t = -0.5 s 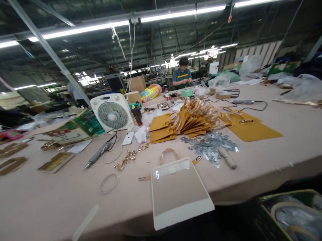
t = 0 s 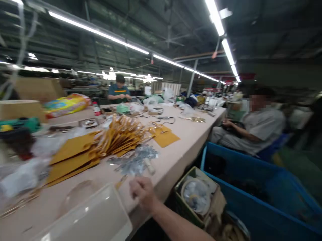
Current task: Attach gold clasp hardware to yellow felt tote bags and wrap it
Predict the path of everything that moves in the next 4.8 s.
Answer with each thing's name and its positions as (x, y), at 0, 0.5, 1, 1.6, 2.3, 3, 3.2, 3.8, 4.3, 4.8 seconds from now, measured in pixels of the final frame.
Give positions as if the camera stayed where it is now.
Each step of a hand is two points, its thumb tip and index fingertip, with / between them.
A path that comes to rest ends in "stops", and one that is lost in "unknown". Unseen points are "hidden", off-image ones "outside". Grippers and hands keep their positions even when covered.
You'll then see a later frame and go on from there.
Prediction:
beige-backed bag panel with handle: (88, 222) outside outside outside outside outside outside outside outside outside
right hand: (130, 185)/(133, 200) (109, 188)/(118, 195) (116, 185)/(119, 194) (113, 189)/(118, 197) (107, 193)/(116, 201) (103, 190)/(111, 198) (106, 186)/(111, 195) outside/(35, 240) (57, 229)/(53, 231) (58, 234)/outside

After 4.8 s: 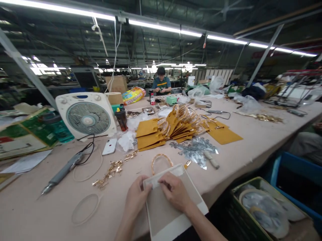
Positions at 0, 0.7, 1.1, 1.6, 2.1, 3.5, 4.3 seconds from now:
beige-backed bag panel with handle: (172, 203) (175, 206) (175, 206) (175, 206) (175, 205) (177, 200) (176, 196)
left hand: (151, 184)/(150, 180) (144, 186)/(143, 177) (144, 187)/(144, 179) (144, 187)/(144, 178) (149, 190)/(150, 179) (151, 185)/(148, 179) (149, 184)/(148, 179)
right hand: (164, 185)/(159, 185) (167, 177)/(165, 175) (166, 180)/(164, 178) (163, 188)/(157, 188) (163, 188)/(158, 189) (163, 189)/(157, 188) (200, 159)/(197, 155)

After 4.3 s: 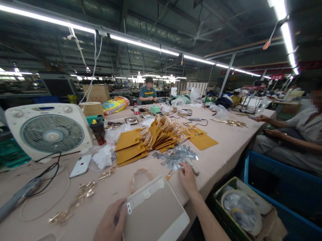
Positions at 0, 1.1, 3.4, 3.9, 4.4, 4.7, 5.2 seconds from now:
beige-backed bag panel with handle: (154, 216) (155, 222) (147, 229) stops
left hand: (126, 207)/(126, 200) (119, 211)/(124, 202) outside outside outside outside (115, 238)/outside

